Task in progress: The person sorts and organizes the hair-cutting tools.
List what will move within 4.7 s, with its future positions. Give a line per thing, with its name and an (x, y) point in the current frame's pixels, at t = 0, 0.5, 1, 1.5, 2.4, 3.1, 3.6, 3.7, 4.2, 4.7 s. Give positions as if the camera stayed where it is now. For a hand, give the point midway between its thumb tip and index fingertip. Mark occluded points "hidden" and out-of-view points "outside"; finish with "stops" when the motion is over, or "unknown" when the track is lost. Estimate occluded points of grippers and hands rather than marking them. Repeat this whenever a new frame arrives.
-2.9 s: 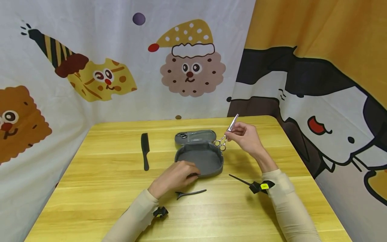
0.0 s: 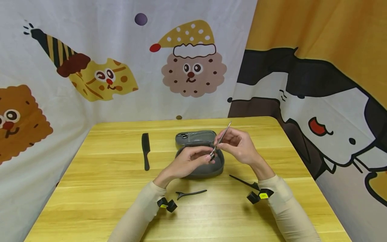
silver hair-cutting scissors: (219, 141) (218, 142) (217, 142) (210, 137) (198, 131) (195, 129) (193, 128) (193, 128) (189, 131) (186, 131)
left hand: (214, 154) (214, 158) (214, 159) (207, 153) (195, 145) (194, 144) (191, 144) (190, 144) (186, 144) (183, 142)

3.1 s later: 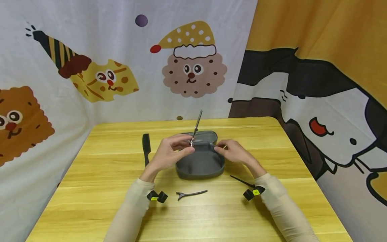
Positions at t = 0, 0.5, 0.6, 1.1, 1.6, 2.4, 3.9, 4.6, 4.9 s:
silver hair-cutting scissors: (195, 130) (193, 129) (193, 129) (189, 132) (186, 131) (182, 131) (181, 137) (173, 139) (171, 140)
left hand: (194, 145) (191, 144) (191, 144) (187, 145) (184, 143) (177, 138) (177, 140) (167, 143) (165, 144)

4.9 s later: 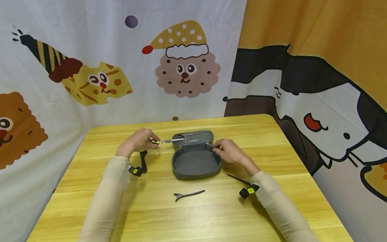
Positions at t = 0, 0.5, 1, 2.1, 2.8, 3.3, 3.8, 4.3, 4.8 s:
silver hair-cutting scissors: (167, 141) (167, 142) (169, 142) (171, 142) (180, 140) (185, 139) (189, 139) stops
left hand: (160, 145) (160, 147) (162, 146) (164, 146) (175, 143) (181, 141) (187, 139) (188, 139) (189, 137)

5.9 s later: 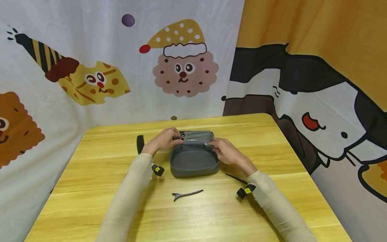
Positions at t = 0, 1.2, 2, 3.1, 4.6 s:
left hand: (184, 142) (179, 141) (179, 155) unknown
right hand: (211, 147) (211, 146) (211, 146) (210, 143) (188, 194)

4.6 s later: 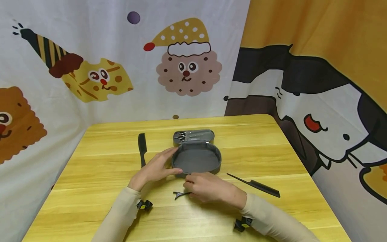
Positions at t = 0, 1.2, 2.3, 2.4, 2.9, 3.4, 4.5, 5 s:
black hair clip: (187, 193) (187, 191) (196, 147) (197, 146) stops
right hand: (189, 193) (193, 192) (201, 154) (202, 153) (204, 150) (204, 152) (200, 148) (202, 148)

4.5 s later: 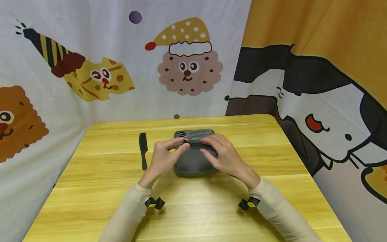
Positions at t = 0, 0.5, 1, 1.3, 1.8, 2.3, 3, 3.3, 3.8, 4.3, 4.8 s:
left hand: (189, 145) (190, 145) (191, 144) (192, 147) (193, 151) (193, 152) (193, 152) (192, 152) (191, 152) stops

